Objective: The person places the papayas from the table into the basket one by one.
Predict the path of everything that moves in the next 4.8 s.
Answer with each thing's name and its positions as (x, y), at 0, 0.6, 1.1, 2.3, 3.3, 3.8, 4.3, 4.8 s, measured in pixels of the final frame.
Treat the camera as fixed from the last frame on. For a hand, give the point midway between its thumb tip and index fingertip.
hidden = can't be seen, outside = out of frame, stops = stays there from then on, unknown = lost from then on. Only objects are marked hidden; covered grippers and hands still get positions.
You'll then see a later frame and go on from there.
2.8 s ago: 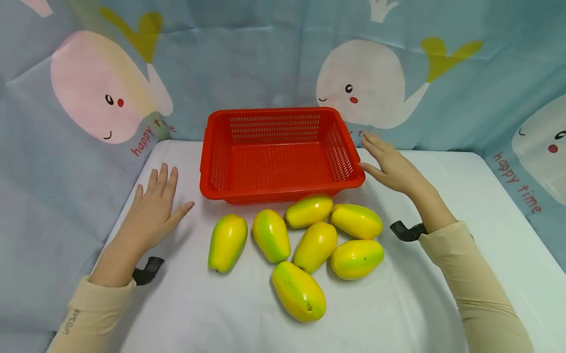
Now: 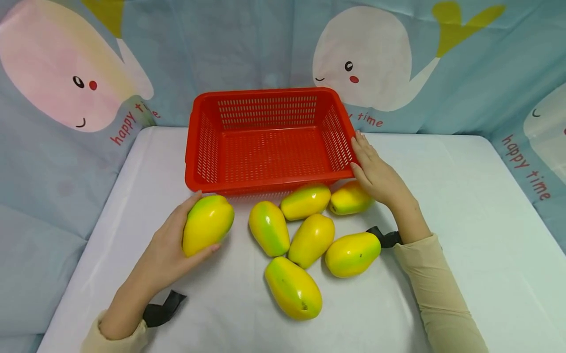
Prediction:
yellow-green papaya: (208, 226) (208, 158) (225, 145) (242, 166) stops
left hand: (203, 219) (203, 149) (217, 137) (238, 155) (222, 152) (242, 206) (246, 223) (254, 215)

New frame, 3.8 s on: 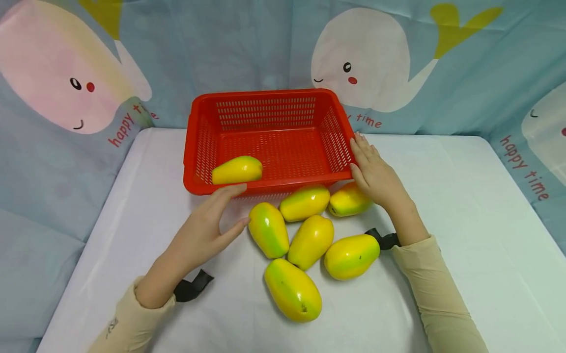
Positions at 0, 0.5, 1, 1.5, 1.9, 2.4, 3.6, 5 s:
yellow-green papaya: (268, 230) (268, 230) (268, 230) (268, 230) (268, 230) (268, 230) (262, 227) (253, 199)
left hand: (241, 207) (245, 224) (253, 217) unknown

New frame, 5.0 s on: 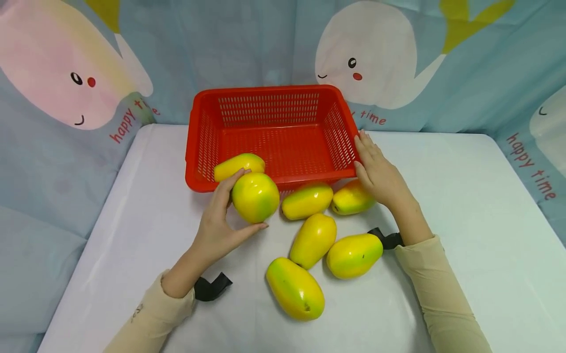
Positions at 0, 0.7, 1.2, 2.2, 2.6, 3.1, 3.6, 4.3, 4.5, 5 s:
yellow-green papaya: (256, 197) (236, 162) (244, 154) (263, 161) (256, 159) (263, 156) (258, 162) (271, 167) stops
left hand: (250, 201) (226, 161) (234, 152) (248, 162) (239, 160) (245, 156) (239, 163) (245, 164) (239, 158) (236, 190)

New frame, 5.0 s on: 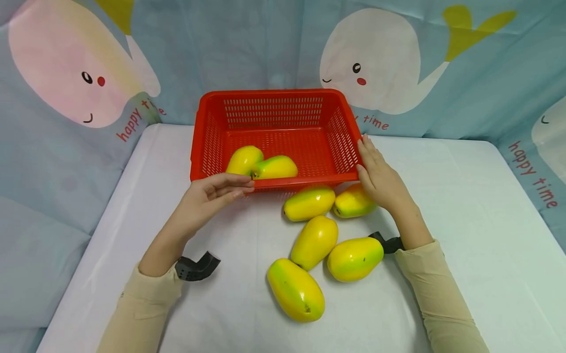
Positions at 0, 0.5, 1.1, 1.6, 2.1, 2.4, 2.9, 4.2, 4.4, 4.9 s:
large yellow-green papaya: (296, 289) (296, 289) (296, 289) (298, 288) (298, 288) (296, 287) (293, 291) (285, 245) (281, 234) (264, 190)
left hand: (240, 190) (271, 240) (278, 272) (280, 274) (280, 273) (278, 272) (276, 273) (260, 230) (254, 221) (235, 186)

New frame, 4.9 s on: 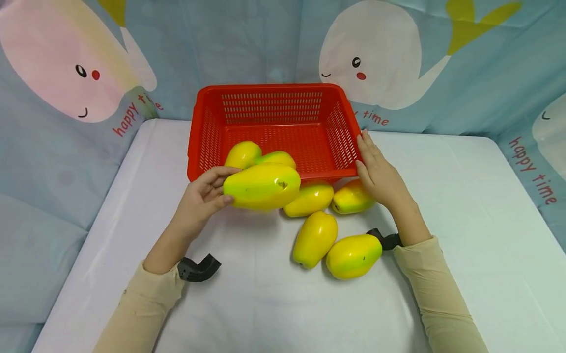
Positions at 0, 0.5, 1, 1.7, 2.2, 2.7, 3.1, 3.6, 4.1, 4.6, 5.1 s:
large yellow-green papaya: (262, 186) (255, 155) (258, 131) (251, 124) (239, 124) (314, 149) stops
left hand: (232, 183) (225, 155) (231, 130) (228, 119) (218, 121) (226, 124) (226, 123) (227, 122) (226, 121) (237, 135) (262, 179)

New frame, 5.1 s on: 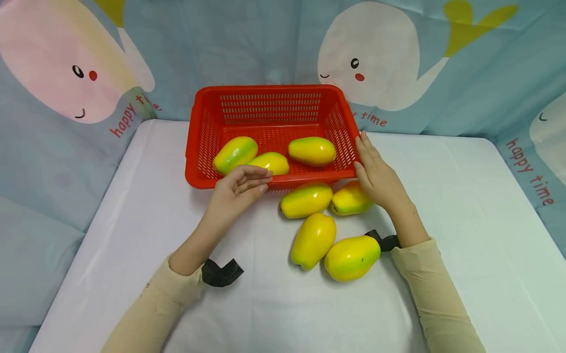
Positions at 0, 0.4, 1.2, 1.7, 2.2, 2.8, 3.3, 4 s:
left hand: (260, 181) (280, 213) (308, 231) (312, 237) (309, 231) stops

